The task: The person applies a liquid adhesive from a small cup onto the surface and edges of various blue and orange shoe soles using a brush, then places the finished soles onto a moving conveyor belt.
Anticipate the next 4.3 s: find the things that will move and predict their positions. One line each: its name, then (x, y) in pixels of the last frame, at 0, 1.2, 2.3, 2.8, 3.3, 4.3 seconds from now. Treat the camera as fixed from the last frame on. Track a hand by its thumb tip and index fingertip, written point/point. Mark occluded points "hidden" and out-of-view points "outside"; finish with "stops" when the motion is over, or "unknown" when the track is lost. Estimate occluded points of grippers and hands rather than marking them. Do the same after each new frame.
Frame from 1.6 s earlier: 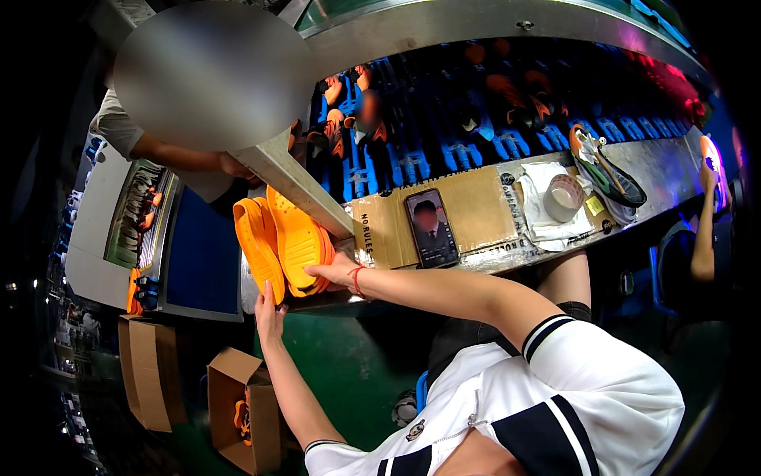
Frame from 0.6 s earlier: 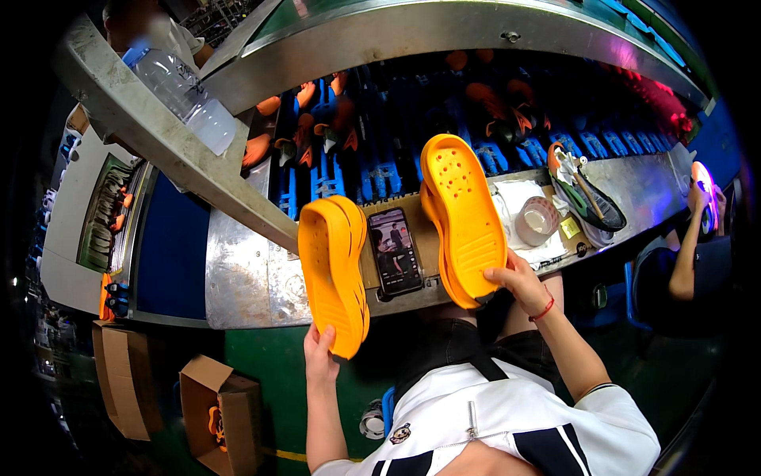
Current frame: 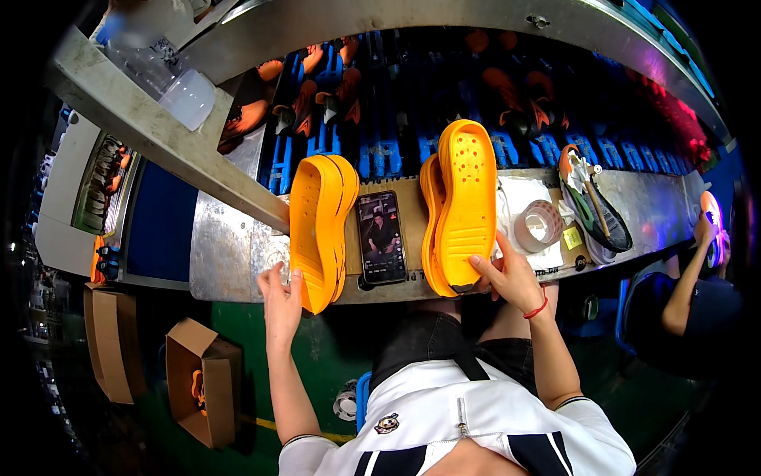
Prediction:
orange shoe sole: (467, 205) (468, 205) (468, 205) (463, 205) (484, 211) (492, 189)
wooden-handled brush: (598, 212) (598, 212) (598, 212) (598, 212) (614, 182) (617, 225)
left hand: (295, 271)/(283, 264) (285, 245)/(286, 233) (325, 274)/(296, 257) (440, 262)/(424, 238) (455, 264)/(451, 243) (488, 263)/(470, 220)
right hand: (474, 259)/(487, 237) (321, 267)/(331, 214) (572, 269)/(576, 253) (599, 234)/(606, 217) (617, 190)/(617, 176) (638, 234)/(618, 227)

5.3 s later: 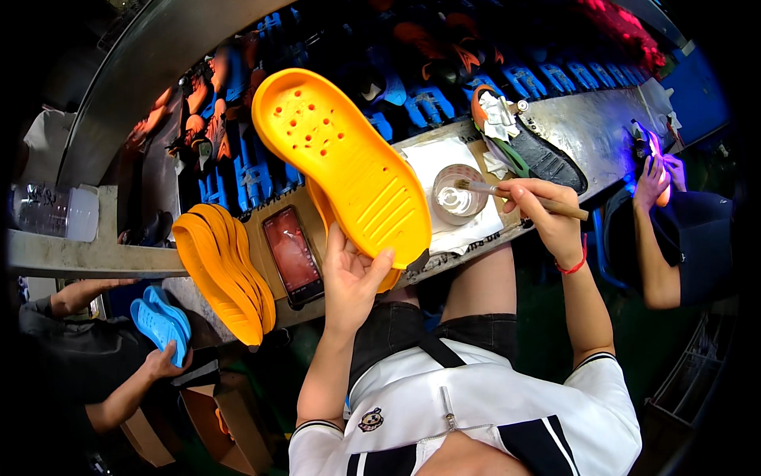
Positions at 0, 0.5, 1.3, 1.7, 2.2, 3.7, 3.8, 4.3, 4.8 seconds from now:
orange shoe sole: (346, 170) (348, 156) (363, 148) (367, 145) (369, 147) (370, 148) (368, 153) (371, 140) hidden
wooden-handled brush: (522, 199) (499, 253) (508, 248) (506, 252) (500, 250) (504, 259) (505, 252) (522, 258) (571, 257)
left hand: (392, 248)/(366, 210) (398, 237)/(367, 201) (407, 239)/(379, 208) (409, 242)/(382, 208) (411, 242)/(387, 213) (408, 246)/(384, 213) (407, 246)/(384, 215) (403, 246)/(369, 200) unknown
right hand: (510, 193)/(500, 188) (495, 243)/(479, 244) (499, 232)/(485, 238) (500, 230)/(485, 239) (501, 231)/(485, 239) (511, 233)/(495, 240) (507, 235)/(492, 241) (518, 237)/(500, 242) (573, 229)/(544, 232)

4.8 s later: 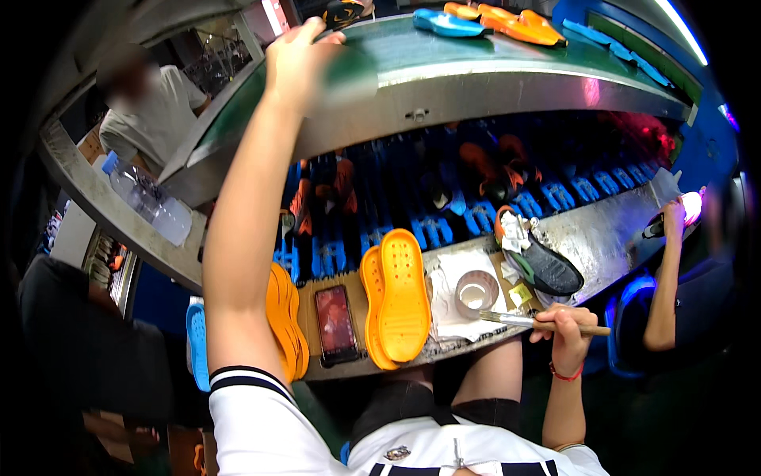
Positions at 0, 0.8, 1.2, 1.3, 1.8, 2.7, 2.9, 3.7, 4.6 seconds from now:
orange shoe sole: (268, 314) (261, 313) (253, 314) (265, 309) (410, 262) (415, 249) (420, 248) (425, 248) (430, 247)
wooden-handled brush: (543, 324) (522, 302) (519, 295) (517, 295) (524, 298) (506, 330) stops
left hand: (325, 30)/(320, 28) (286, 362)/(235, 335) (245, 359)/(254, 344) (267, 364)/(273, 341) (423, 328)/(408, 293) (433, 320)/(415, 289) (435, 320)/(418, 289) (439, 319)/(423, 288) (441, 319)/(426, 289)
right hand: (560, 314)/(538, 318) (522, 290)/(511, 294) (512, 286)/(505, 289) (510, 286)/(504, 289) (525, 284)/(515, 289) (507, 318)/(494, 323) (509, 319)/(496, 324) (512, 316)/(497, 323) (516, 316)/(499, 323)

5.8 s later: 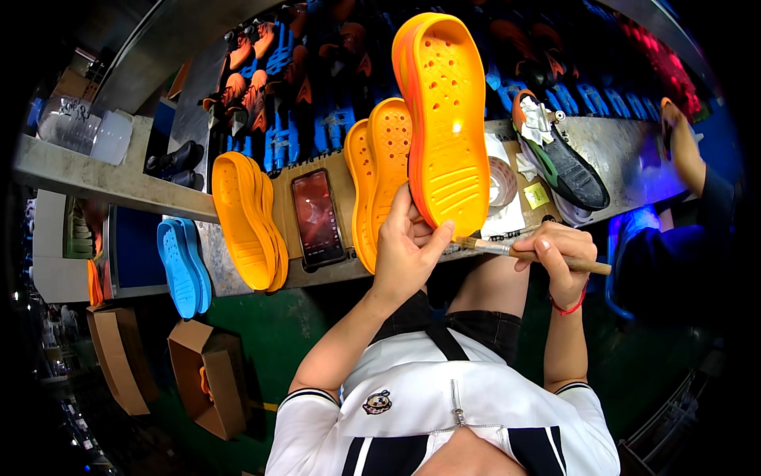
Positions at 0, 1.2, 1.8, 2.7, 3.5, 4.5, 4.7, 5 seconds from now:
wooden-handled brush: (533, 256) (540, 257) (546, 262) (545, 261) (540, 258) (545, 257) (543, 256) (550, 260)
right hand: (543, 238)/(522, 239) (543, 243)/(524, 248) (549, 247)/(530, 251) (550, 247)/(532, 250) (551, 247)/(532, 249) (556, 244)/(536, 244) (553, 244)/(534, 244) (557, 249)/(538, 249)

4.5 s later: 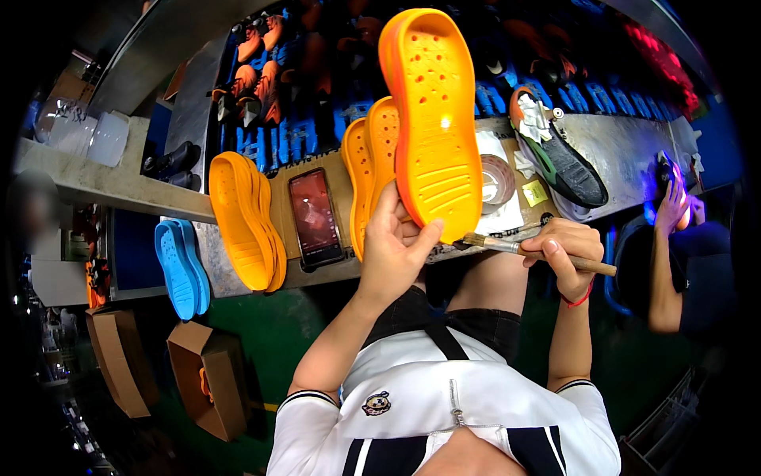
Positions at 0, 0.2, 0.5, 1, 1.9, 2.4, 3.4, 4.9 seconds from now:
orange shoe sole: (434, 126) (426, 126) (436, 122) outside hidden hidden hidden hidden
stack of blue soles: (182, 269) (182, 269) (182, 269) (182, 269) (183, 269) (181, 258) (224, 282) (288, 205)
wooden-handled brush: (540, 253) (538, 253) (545, 257) (616, 259) (532, 262) (530, 270) (330, 216) (499, 257)
left hand: (442, 222)/(423, 176) (437, 221)/(419, 178) (443, 222)/(423, 176) outside (188, 292)/(177, 303) (187, 289)/(193, 285) (247, 332)/(243, 300) (286, 241)/(271, 222)
right hand: (551, 240)/(530, 240) (548, 240)/(529, 240) (552, 245)/(533, 245) (639, 254)/(614, 250) (555, 249)/(530, 252) (543, 255)/(516, 258) (327, 248)/(325, 235) (467, 263)/(470, 255)

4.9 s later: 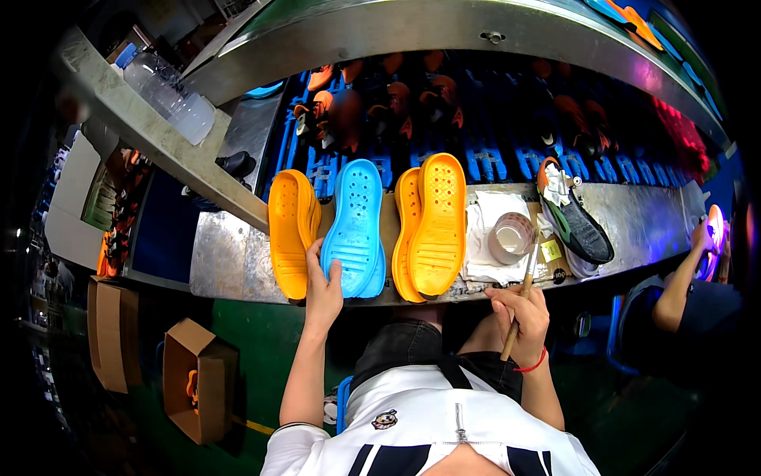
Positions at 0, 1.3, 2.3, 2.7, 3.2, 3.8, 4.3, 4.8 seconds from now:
orange shoe sole: (289, 233) (280, 231) (439, 176) (441, 176) (442, 177) (445, 178) outside outside
wooden-handled brush: (521, 300) (546, 246) (530, 292) (533, 288) (540, 290) (540, 291) (599, 298) (566, 290)
left hand: (335, 262)/(323, 242) (251, 251)/(247, 242) (448, 256)/(421, 213) (449, 257)/(423, 214) (450, 258)/(426, 216) (453, 260)/(429, 216) outside (301, 218)/(278, 207)
right hand: (494, 303)/(497, 296) (539, 235)/(531, 240) (527, 278)/(512, 282) (532, 273)/(516, 279) (538, 273)/(523, 280) (544, 273)/(527, 281) (621, 291)/(596, 290) (579, 277)/(558, 280)

